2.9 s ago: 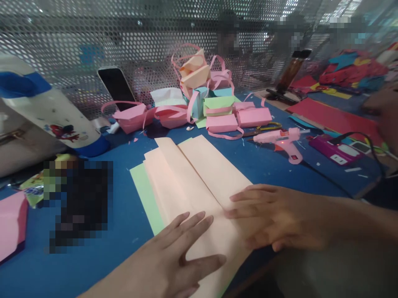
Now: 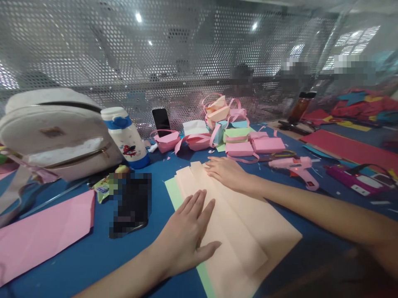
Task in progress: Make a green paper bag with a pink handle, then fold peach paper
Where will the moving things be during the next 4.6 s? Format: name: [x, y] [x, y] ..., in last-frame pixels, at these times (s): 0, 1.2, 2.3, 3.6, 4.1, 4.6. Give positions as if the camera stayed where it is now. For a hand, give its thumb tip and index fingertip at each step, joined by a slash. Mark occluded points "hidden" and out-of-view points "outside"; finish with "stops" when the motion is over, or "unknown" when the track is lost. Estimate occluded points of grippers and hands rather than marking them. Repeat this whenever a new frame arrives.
folded peach paper sheet: [218, 214] [220, 221] [187, 222] [211, 212] [218, 219] [218, 222]
left hand: [217, 244]/[216, 203] [205, 230]/[219, 217] [188, 210]/[184, 196] [186, 204]/[190, 208] [188, 228]/[203, 217] [202, 256]/[203, 224]
right hand: [208, 173]/[205, 172] [185, 187]/[180, 185] [204, 182]/[203, 182] [222, 194]/[221, 200] [229, 219]/[209, 209] [227, 242]/[205, 218]

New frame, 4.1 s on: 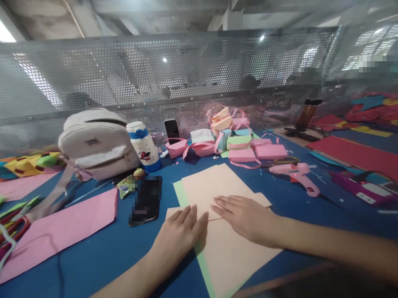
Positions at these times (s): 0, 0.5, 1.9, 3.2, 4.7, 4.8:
left hand: [191, 223]/[205, 215] [201, 245]/[204, 220] [189, 264]/[185, 224] [207, 213]/[215, 211] [194, 210]/[186, 225] [188, 217]/[177, 233]
right hand: [227, 218]/[210, 208] [225, 238]/[206, 215] [188, 234]/[180, 208] [232, 210]/[224, 207] [209, 205]/[216, 209] [210, 202]/[219, 206]

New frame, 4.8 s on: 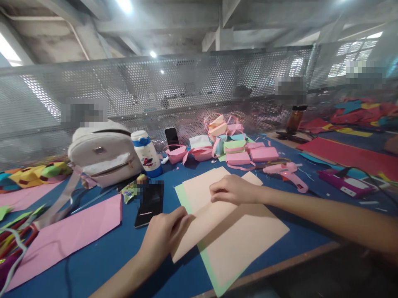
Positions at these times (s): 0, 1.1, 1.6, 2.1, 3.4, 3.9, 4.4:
folded peach paper sheet: [213, 214] [187, 229] [191, 222] [192, 223] [186, 230] [188, 226] [191, 223]
left hand: [190, 214]/[181, 230] [150, 265]/[155, 269] unknown
right hand: [210, 200]/[218, 204] [192, 223]/[180, 207] [208, 217]/[197, 196] [211, 206]/[204, 187] [206, 235]/[190, 212] [208, 220]/[196, 202] [207, 199]/[201, 185]

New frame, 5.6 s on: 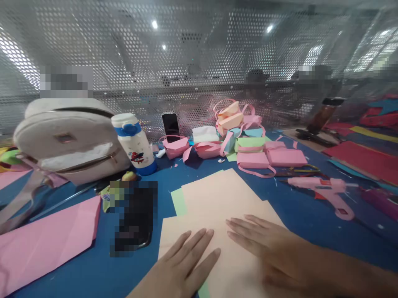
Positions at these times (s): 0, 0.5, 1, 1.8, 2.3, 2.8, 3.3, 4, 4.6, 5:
folded peach paper sheet: [224, 242] [221, 241] [218, 239] [218, 241] [220, 243] [224, 248] [242, 275] [244, 268] [242, 280] [249, 286]
right hand: [258, 286]/[227, 236] [281, 268]/[258, 224] [270, 248]/[248, 224] [219, 250]/[202, 227] [199, 244]/[180, 242] [193, 236]/[181, 218] [191, 237]/[184, 205] [221, 218]/[209, 201] [214, 228]/[212, 222] [211, 233]/[209, 221]

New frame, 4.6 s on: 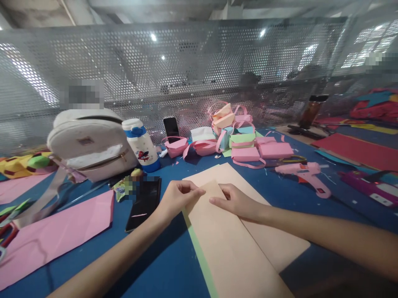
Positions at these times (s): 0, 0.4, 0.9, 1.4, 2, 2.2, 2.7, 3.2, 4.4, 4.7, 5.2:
folded peach paper sheet: [229, 240] [234, 244] [229, 234] [205, 194] [216, 187] [215, 194] [210, 217] [211, 218] [198, 193] [210, 198] [220, 186]
left hand: [208, 191]/[201, 197] [209, 189]/[203, 198] [190, 174]/[187, 182] [158, 157]/[157, 160] [164, 178]/[159, 181] [158, 193]/[150, 198] [169, 222]/[167, 203] [164, 223]/[169, 203] [187, 193]/[179, 159] [204, 187]/[199, 155] [209, 177]/[193, 138]
right hand: [207, 203]/[207, 202] [205, 209]/[204, 202] [208, 211]/[206, 205] [217, 212]/[216, 198] [264, 192]/[257, 188] [265, 193]/[257, 186] [254, 190]/[246, 181] [253, 194]/[241, 179] [195, 205]/[185, 172] [205, 176]/[190, 164] [220, 176]/[209, 163]

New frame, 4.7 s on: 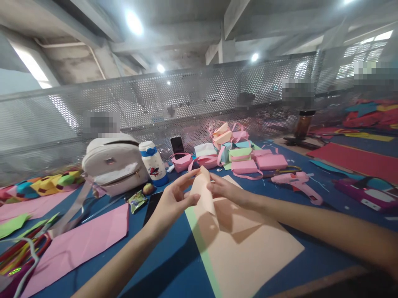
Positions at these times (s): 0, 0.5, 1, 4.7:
folded peach paper sheet: [210, 203] [217, 192] [235, 224] [233, 223]
left hand: [204, 193]/[201, 169] [207, 184]/[196, 157] [189, 173]/[190, 158] [220, 231]/[234, 224]
right hand: [205, 185]/[194, 177] [216, 184]/[209, 175] [228, 193]/[223, 192] unknown

